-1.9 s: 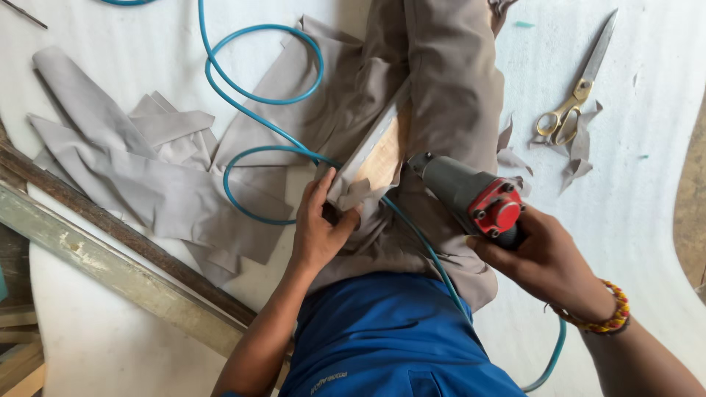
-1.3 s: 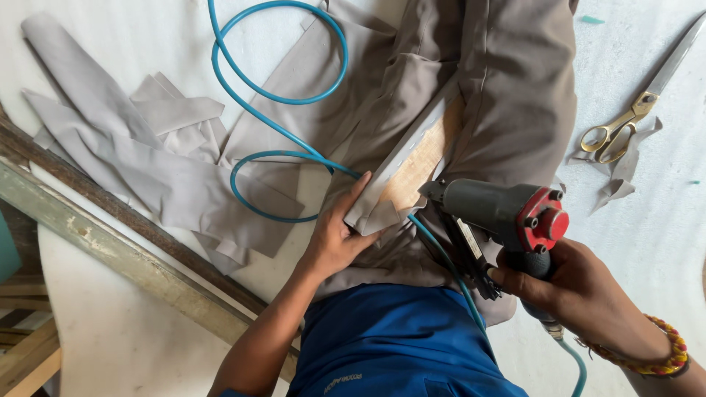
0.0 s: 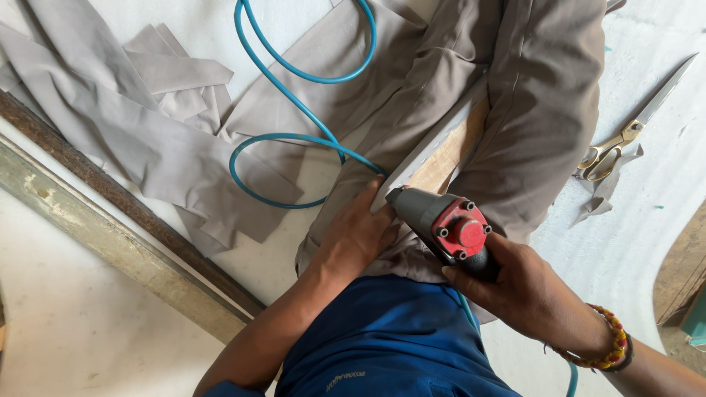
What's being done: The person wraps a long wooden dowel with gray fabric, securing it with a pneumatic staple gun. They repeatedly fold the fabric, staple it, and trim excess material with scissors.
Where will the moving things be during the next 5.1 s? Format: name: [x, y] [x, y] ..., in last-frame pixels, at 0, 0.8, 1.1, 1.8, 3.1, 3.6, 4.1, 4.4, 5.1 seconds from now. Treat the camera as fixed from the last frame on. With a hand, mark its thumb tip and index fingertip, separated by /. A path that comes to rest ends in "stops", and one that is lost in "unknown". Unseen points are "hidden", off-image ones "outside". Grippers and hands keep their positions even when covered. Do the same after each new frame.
gray fabric-covered wooden slat: [436, 154] [442, 151] [434, 157] [489, 121] [467, 106] [632, 150] [627, 138] [622, 119] [691, 182]
pneumatic staple gun with red cap: [447, 229] [678, 248] [582, 241] [620, 280] stops
left hand: [395, 231]/[400, 202] [409, 223]/[397, 176] [401, 227]/[388, 185] [372, 210]/[389, 160] [351, 193]/[358, 149] [520, 271]/[531, 209] [610, 267]/[644, 196] [609, 251]/[644, 185] [562, 255]/[617, 219]
right hand: [446, 274]/[463, 263] [627, 279]/[656, 263] [549, 252]/[584, 251] [402, 295]/[417, 237] outside [599, 122]/[618, 93] [594, 129]/[634, 93] [590, 124]/[641, 82] [676, 361]/outside

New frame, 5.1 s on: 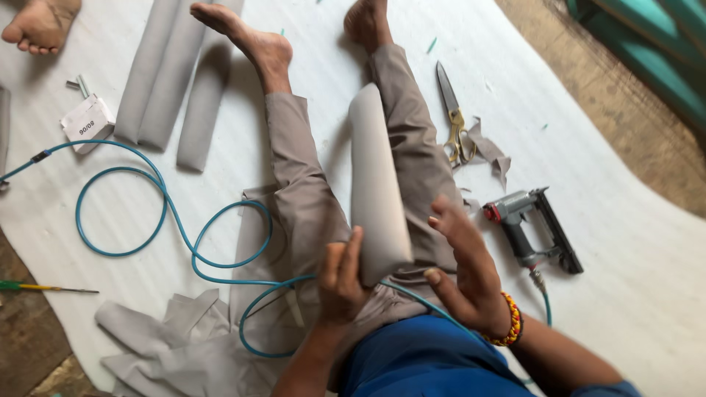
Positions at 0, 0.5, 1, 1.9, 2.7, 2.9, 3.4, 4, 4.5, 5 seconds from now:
gray fabric-covered wooden slat: [377, 182] [489, 152] [390, 137] [360, 177] [360, 217] [359, 236] [357, 223] [344, 235] [327, 217] [320, 205]
left hand: [385, 260]/[355, 228] [359, 168]/[346, 134] [352, 124]/[381, 124] [331, 132]/[360, 139] [322, 146]/[328, 145] [331, 163]/[337, 171] [365, 169]/[341, 124] [339, 180]/[286, 124] [317, 167]/[282, 124] [265, 154]/[273, 123]
right hand: [432, 270]/[443, 223] [616, 181]/[611, 128] outside/[436, 10] [410, 14]/[388, 28] [345, 89]/[346, 108] [342, 115]/[344, 130] [352, 97]/[354, 115] [302, 87]/[307, 94] [288, 88]/[296, 99] [301, 115]/[306, 128]

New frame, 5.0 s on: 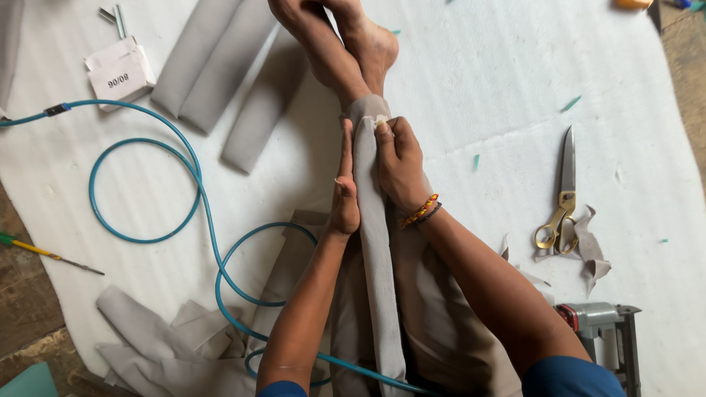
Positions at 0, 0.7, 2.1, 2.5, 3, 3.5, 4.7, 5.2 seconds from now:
gray fabric-covered wooden slat: [376, 245] [377, 245] [380, 248] [373, 251] [369, 263] [368, 262] [372, 271] [374, 271]
pneumatic staple gun with red cap: [601, 336] [601, 336] [601, 336] [601, 336] [601, 336] [605, 348] [355, 129] [354, 135]
left hand: [336, 182]/[343, 121] [353, 182]/[345, 117] [395, 173]/[364, 125] [388, 173]/[365, 128] [371, 186]/[340, 139] [366, 189]/[334, 139] [375, 207]/[338, 157] [376, 203]/[346, 158]
right hand: [380, 120]/[378, 135] [380, 121]/[388, 128] [375, 124]/[382, 130] [365, 126]/[374, 129] [361, 142]/[370, 143] [556, 363]/[603, 369] [398, 145]/[400, 124] [397, 150]/[399, 127]

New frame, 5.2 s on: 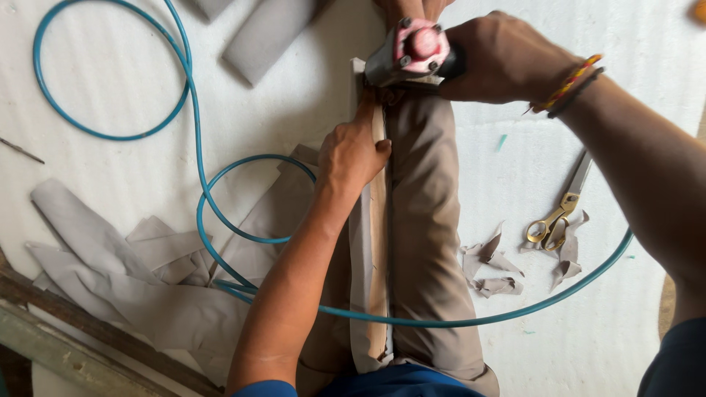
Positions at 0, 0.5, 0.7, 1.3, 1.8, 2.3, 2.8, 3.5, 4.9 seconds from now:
gray fabric-covered wooden slat: [371, 218] [374, 217] [371, 214] [392, 211] [397, 196] [391, 203] [381, 201] [384, 205] [408, 201]
pneumatic staple gun with red cap: [414, 57] [411, 67] [410, 62] [581, 211] [573, 224] [573, 224] [573, 224] [573, 224] [586, 205]
left hand: [388, 145]/[368, 83] [390, 141]/[369, 107] [390, 140]/[371, 97] [414, 159]/[378, 83] [391, 130]/[394, 91] [387, 137]/[396, 99] [358, 125]/[375, 83] [367, 94]/[373, 49] [415, 126]/[421, 76]
right hand: [439, 90]/[447, 62] [439, 100]/[444, 71] [435, 95]/[441, 66] [552, 226]/[578, 208] [438, 105]/[436, 128] [424, 96]/[424, 119] [409, 103]/[401, 128] [405, 104]/[398, 123] [549, 201]/[581, 207]

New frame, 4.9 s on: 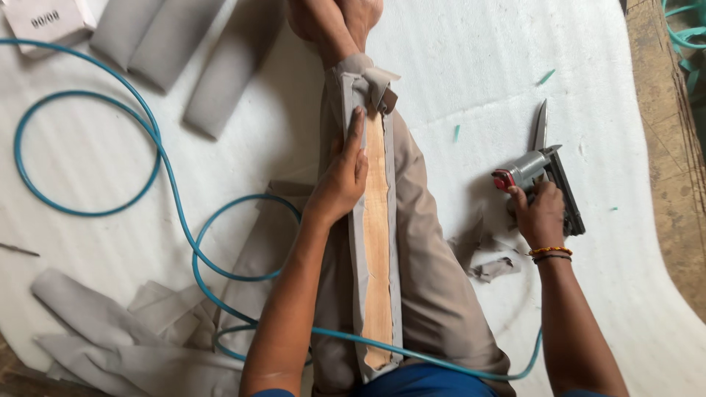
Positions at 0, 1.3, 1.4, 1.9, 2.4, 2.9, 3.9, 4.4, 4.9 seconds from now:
gray fabric-covered wooden slat: [373, 221] [366, 223] [367, 223] [374, 224] [381, 214] [381, 209] [375, 212] [377, 212] [371, 217]
pneumatic staple gun with red cap: [538, 187] [417, 143] [411, 146] [512, 165] [495, 187] stops
left hand: [363, 153]/[356, 109] [359, 152]/[350, 106] [361, 153]/[350, 106] [362, 157]/[334, 113] [410, 226]/[368, 143] [412, 226]/[358, 144] [388, 211]/[354, 123] [396, 217]/[398, 158] [400, 216]/[374, 166]
right hand: [509, 190]/[538, 189] [439, 174]/[447, 160] [433, 177]/[440, 162] [495, 193]/[512, 169] [438, 170]/[426, 165] [409, 149]/[394, 167] [392, 150]/[391, 167] [394, 148]/[385, 159] [395, 147]/[384, 161]

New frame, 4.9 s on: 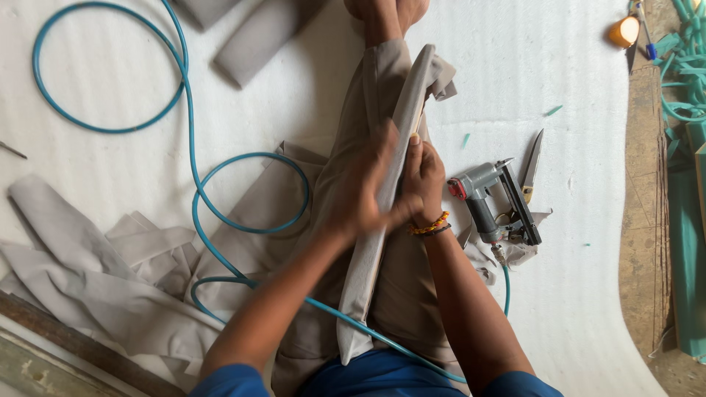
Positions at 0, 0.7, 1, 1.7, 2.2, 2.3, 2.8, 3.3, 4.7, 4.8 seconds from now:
pneumatic staple gun with red cap: [493, 201] [493, 201] [493, 201] [493, 201] [493, 189] [494, 187] [449, 148] [479, 144] [500, 233] [500, 233]
left hand: [418, 199]/[400, 150] [407, 134]/[389, 76] [399, 139]/[396, 91] [383, 170]/[395, 126] [379, 170]/[400, 128] [379, 169]/[401, 128] [383, 168]/[393, 134] [378, 167]/[389, 127] [393, 238]/[369, 170] [398, 237]/[376, 169]
right hand: [417, 141]/[402, 154] [400, 144]/[396, 157] [400, 143]/[393, 152] [401, 137]/[396, 151] [458, 208]/[477, 197] [480, 205]/[497, 189] [453, 182]/[456, 167] [472, 177]/[474, 167] [440, 207]/[439, 198] [425, 194]/[415, 180]

